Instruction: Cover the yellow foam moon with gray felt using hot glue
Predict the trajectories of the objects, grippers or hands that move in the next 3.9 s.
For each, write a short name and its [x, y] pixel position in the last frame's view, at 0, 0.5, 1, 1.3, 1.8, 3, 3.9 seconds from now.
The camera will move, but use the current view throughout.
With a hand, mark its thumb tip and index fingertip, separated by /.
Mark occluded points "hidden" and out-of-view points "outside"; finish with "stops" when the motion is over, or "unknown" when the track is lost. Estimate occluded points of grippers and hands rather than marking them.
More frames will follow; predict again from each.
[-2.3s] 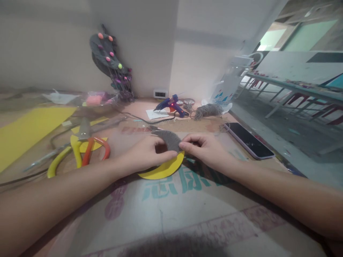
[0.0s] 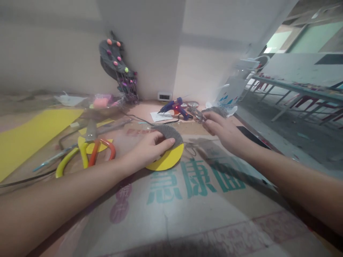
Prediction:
yellow foam moon partly covered in gray: [171, 148] [169, 153] [170, 154] [170, 155] [171, 155] [172, 157] [172, 158]
small metal snips: [197, 116] [194, 145] [191, 148] [190, 150] [189, 150] [190, 152] [190, 153]
left hand: [176, 141]/[166, 150] [173, 144]/[172, 150] [175, 147]/[175, 151] [175, 147]/[175, 152] [176, 148]/[177, 151] [177, 150]/[174, 156] [178, 151]/[176, 156]
right hand: [206, 125]/[197, 122] [200, 147]/[191, 138] [200, 149]/[190, 142] [199, 151]/[188, 144] [197, 151]/[188, 145] [198, 152]/[189, 147] [198, 153]/[189, 148]

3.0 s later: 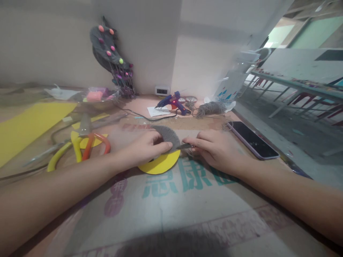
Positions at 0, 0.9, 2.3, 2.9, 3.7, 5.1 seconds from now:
yellow foam moon partly covered in gray: [168, 151] [168, 153] [169, 152] [168, 152] [170, 144] [164, 139]
small metal snips: [186, 146] [187, 148] [190, 145] [188, 146] [198, 121] hidden
left hand: [173, 144]/[170, 151] [174, 146]/[172, 151] [173, 145]/[169, 152] [174, 145]/[173, 150] [174, 132]/[161, 144] [170, 131]/[167, 137]
right hand: [194, 146]/[185, 141] [194, 147]/[185, 142] [197, 147]/[187, 139] [196, 147]/[186, 142] [200, 128]/[195, 118] [174, 135]/[176, 140]

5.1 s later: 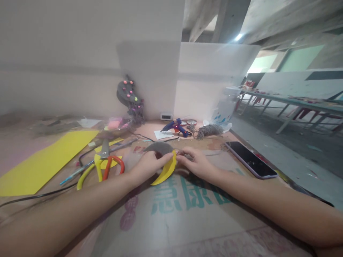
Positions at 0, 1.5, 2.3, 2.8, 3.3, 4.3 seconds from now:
yellow foam moon partly covered in gray: [168, 160] [165, 154] [166, 155] [165, 153] [165, 154] [169, 153]
blue hot glue gun: [174, 126] [178, 124] [198, 145] [197, 146] [196, 147] [178, 125]
left hand: [173, 153]/[171, 158] [168, 146]/[165, 154] [169, 148]/[159, 156] [168, 147]/[163, 152] [167, 147]/[163, 152] [169, 149]/[163, 157]
right hand: [177, 156]/[179, 161] [177, 132]/[178, 132] [191, 151]/[190, 152] [191, 152]/[192, 157] [190, 153]/[192, 157] [175, 132]/[179, 132]

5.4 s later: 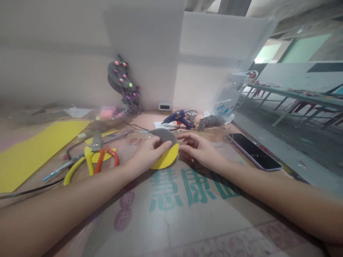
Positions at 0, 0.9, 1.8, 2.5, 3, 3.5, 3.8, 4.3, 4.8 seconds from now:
yellow foam moon partly covered in gray: [169, 148] [171, 151] [171, 146] [175, 148] [173, 135] [177, 143] [176, 143] [176, 146] [177, 146]
gray yarn strand: [181, 143] [182, 146] [183, 146] [176, 146] [172, 147] [172, 160] [177, 157] hidden hidden
left hand: [172, 142]/[163, 151] [174, 146]/[164, 155] [172, 142]/[166, 148] [172, 142]/[170, 148] [166, 137]/[165, 144] [168, 138]/[168, 140] [167, 138]/[165, 145] [169, 139]/[166, 146] [169, 140]/[168, 146]
right hand: [179, 146]/[176, 140] [183, 141]/[185, 146] [179, 151]/[184, 153] [188, 152]/[188, 157] [192, 135]/[189, 137] [188, 138]/[194, 148] [198, 124]/[195, 129] [188, 128]/[185, 120] [176, 124]/[177, 122]

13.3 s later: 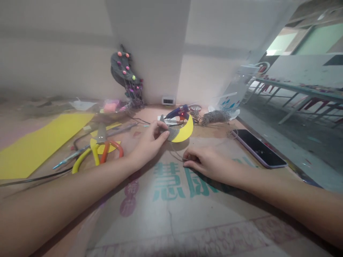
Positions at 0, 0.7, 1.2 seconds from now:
yellow foam moon partly covered in gray: [177, 135] [182, 141] [184, 144]
gray yarn strand: [179, 156] [188, 140] [191, 141]
left hand: [169, 132]/[168, 130] [180, 148]/[176, 143] [180, 150]/[176, 144]
right hand: [185, 165]/[185, 161] [198, 136]/[195, 140] [197, 137]/[190, 132]

